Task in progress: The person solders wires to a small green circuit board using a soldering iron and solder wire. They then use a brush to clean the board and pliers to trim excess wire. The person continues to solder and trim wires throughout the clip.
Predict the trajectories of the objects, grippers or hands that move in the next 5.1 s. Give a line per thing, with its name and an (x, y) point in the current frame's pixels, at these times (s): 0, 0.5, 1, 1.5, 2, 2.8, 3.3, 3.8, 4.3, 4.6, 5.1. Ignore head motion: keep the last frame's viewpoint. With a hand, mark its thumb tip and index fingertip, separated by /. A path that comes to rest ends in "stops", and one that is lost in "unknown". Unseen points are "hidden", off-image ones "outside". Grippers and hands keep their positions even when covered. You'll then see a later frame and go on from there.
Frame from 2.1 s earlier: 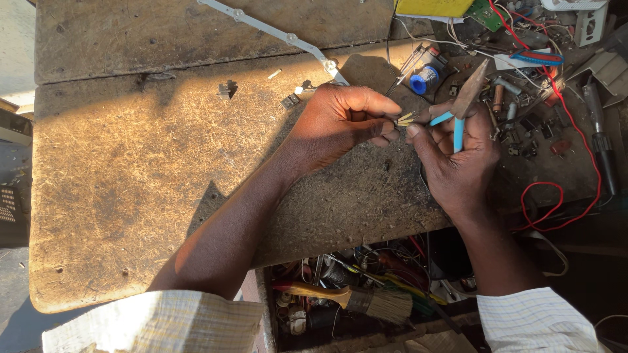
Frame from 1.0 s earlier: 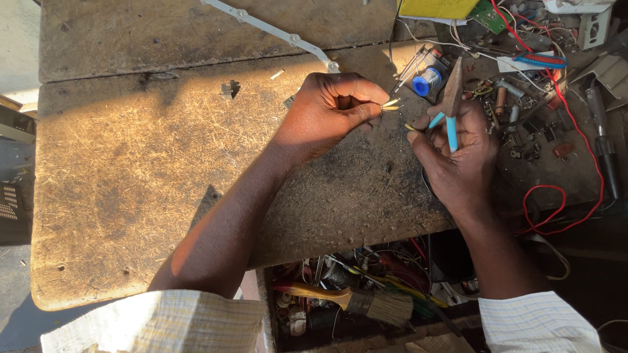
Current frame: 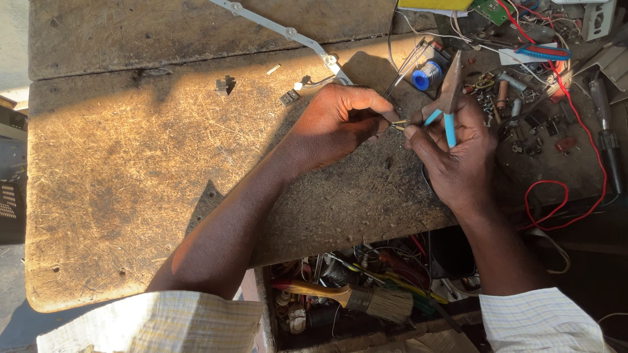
blue-handled needle-nose pliers: (447, 102) (453, 100) (456, 99) (452, 106) (452, 106) (449, 106) (433, 120) (341, 188) stops
small electronic component with wire leads: (390, 123) (387, 120) (386, 118) (391, 122) (392, 120) (389, 116) (346, 51) (363, 62) (382, 88) (387, 98) (388, 91)
short yellow insulation sleeve: (399, 127) (404, 128) (402, 155) (402, 155) (402, 155) (402, 155) (402, 155) hidden hidden hidden hidden
left hand: (383, 126)/(394, 122) (380, 121)/(390, 117) (379, 119)/(390, 114) (387, 124)/(399, 121) (388, 124)/(397, 116) (383, 117)/(390, 112) (342, 55)/(348, 54) (362, 62)/(365, 56) (379, 89)/(387, 79) (386, 100)/(391, 92) (375, 90)/(391, 83)
right hand: (412, 130)/(427, 113) (416, 130)/(431, 112) (421, 129)/(437, 108) (413, 130)/(432, 111) (413, 132)/(431, 111) (420, 125)/(436, 112) (433, 135)/(436, 112) (368, 191)/(362, 172) (413, 161)/(409, 151) (413, 148)/(416, 139) (428, 101)/(427, 90)

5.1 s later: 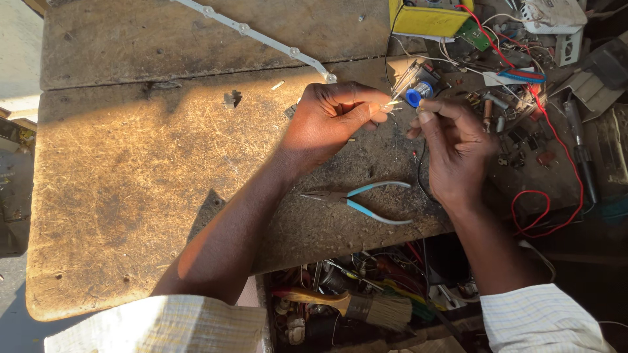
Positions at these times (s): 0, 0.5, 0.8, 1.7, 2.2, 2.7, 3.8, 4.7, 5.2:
blue-handled needle-nose pliers: (339, 197) (339, 197) (339, 197) (346, 198) (434, 158) (417, 169) (416, 182) (419, 199) (420, 209)
small electronic component with wire leads: (387, 106) (389, 120) (383, 106) (382, 101) (390, 103) (398, 115) (397, 140) (397, 158) (405, 148)
short yellow insulation sleeve: hidden (417, 119) (404, 127) (394, 145) (394, 145) hidden hidden hidden hidden
left hand: (374, 105)/(388, 99) (384, 125)/(392, 116) (376, 113)/(383, 103) (379, 101)/(381, 93) (383, 103)/(391, 92) (391, 116)/(406, 104) (390, 136)/(404, 131) (393, 156)/(405, 155) (400, 147)/(413, 139)
right hand: (423, 116)/(421, 106) (421, 124)/(420, 116) (411, 132)/(411, 125) (363, 214)/(360, 191) (446, 182)/(420, 158) (423, 190)/(399, 171) (423, 203)/(400, 186) (429, 219)/(404, 203) (425, 225)/(399, 210)

